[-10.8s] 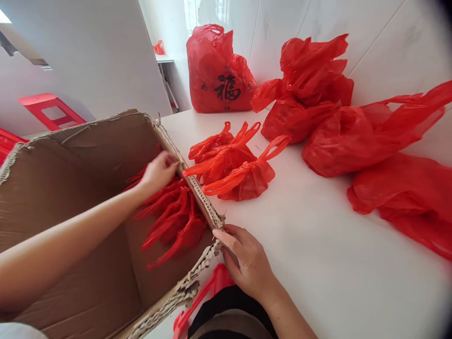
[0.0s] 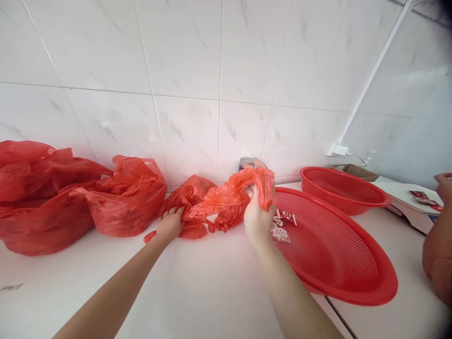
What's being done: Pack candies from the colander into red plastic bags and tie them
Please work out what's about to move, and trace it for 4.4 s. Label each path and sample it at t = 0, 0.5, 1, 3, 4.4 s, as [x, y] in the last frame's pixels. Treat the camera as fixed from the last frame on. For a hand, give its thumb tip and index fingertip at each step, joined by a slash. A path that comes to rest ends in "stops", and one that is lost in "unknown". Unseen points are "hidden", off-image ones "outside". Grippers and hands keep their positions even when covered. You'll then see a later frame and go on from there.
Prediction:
red plastic bag: [230, 200] [168, 208] hidden [206, 300] [266, 333]
left hand: [186, 217]/[184, 208] [171, 208]/[168, 195] unknown
right hand: [247, 182]/[247, 164] [215, 210]/[230, 188] [201, 219]/[197, 212] outside/[234, 320] [288, 240]/[266, 220]

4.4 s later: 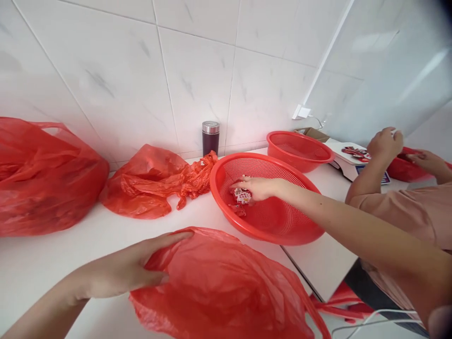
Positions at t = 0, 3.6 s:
red plastic bag: [222, 287] [187, 311]
handful of wrapped candies: [242, 195] [183, 279]
left hand: [168, 273]/[190, 232] [159, 302]/[188, 231]
right hand: [250, 203]/[230, 187] [191, 290]/[197, 266]

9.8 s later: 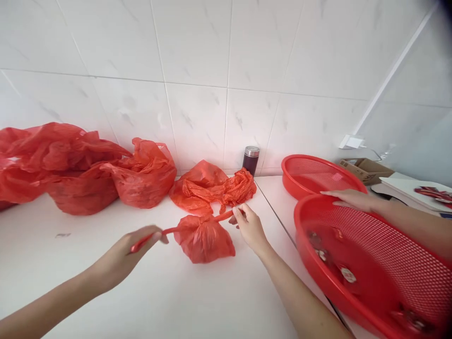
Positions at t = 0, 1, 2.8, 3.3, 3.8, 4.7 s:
red plastic bag: [204, 239] [205, 238] hidden [36, 204] hidden hidden
red plastic bag: [237, 189] [237, 189] [237, 186] [238, 184] [247, 195] [211, 223]
left hand: [159, 235]/[161, 250] [193, 222]/[190, 223] unknown
right hand: [234, 209]/[235, 217] [229, 225]/[227, 221] [232, 202]/[231, 200] [249, 191]/[246, 189] [266, 194]/[264, 189] [250, 194]/[251, 196]

